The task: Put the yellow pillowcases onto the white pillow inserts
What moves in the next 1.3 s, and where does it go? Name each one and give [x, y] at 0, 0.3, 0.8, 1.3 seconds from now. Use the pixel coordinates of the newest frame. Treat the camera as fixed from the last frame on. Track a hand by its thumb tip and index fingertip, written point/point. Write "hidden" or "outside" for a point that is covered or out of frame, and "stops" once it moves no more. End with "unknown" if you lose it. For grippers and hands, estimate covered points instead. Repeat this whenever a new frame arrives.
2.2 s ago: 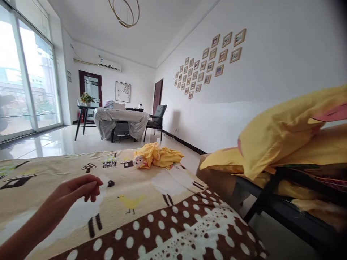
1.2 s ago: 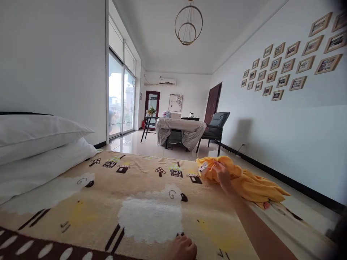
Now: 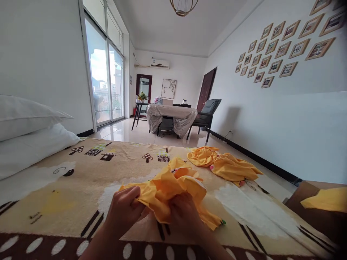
yellow printed pillowcase: [171, 191] [166, 189] [164, 179] [163, 193]
left hand: [141, 195]/[133, 207] [122, 194]/[122, 200] [104, 179]/[102, 181] [85, 178]/[91, 170]
right hand: [171, 208]/[168, 208] [164, 218]/[159, 204] [217, 185]/[210, 181] [206, 178]/[205, 176]

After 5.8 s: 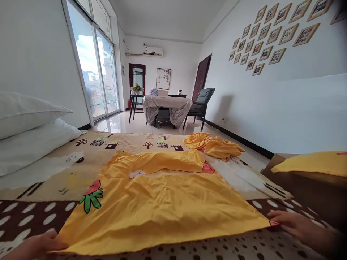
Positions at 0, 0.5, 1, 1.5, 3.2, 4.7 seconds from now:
yellow printed pillowcase: [163, 199] [163, 203] [163, 207] [166, 210] [167, 198] [164, 206]

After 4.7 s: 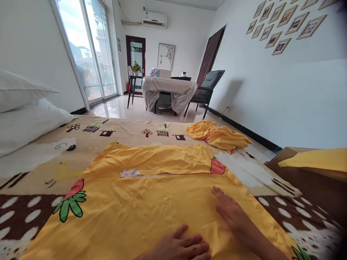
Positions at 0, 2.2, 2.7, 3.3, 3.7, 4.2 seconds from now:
yellow printed pillowcase: [164, 202] [172, 206] [166, 203] [167, 198] [164, 186] [163, 183]
left hand: outside/[209, 257] [179, 212]/[181, 197] [130, 197]/[132, 182] [120, 178]/[127, 168] [135, 155]/[132, 149] [114, 144]/[108, 145]

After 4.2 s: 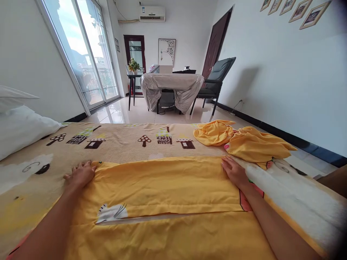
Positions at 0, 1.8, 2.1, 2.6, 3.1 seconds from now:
yellow printed pillowcase: [163, 224] [163, 215] [161, 212] [160, 212] [161, 214]
right hand: [222, 163]/[220, 159] [165, 175]/[160, 165] [189, 171]/[189, 160] [202, 166]/[197, 158] [170, 174]/[171, 161]

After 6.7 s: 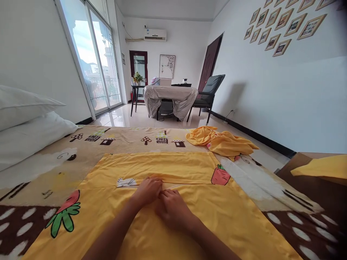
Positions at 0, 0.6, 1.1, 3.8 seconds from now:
yellow printed pillowcase: [160, 207] [165, 201] [167, 198] [160, 190]
left hand: [160, 186]/[162, 190] [167, 175]/[166, 175] unknown
right hand: [159, 210]/[156, 200] [155, 228]/[161, 223] [158, 214]/[161, 204] [156, 207]/[158, 192]

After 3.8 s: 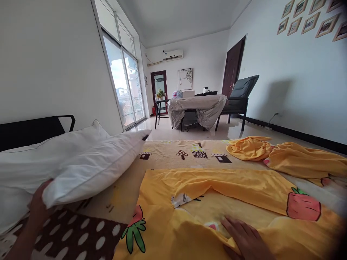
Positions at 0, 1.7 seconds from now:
yellow printed pillowcase: [222, 220] [233, 230]

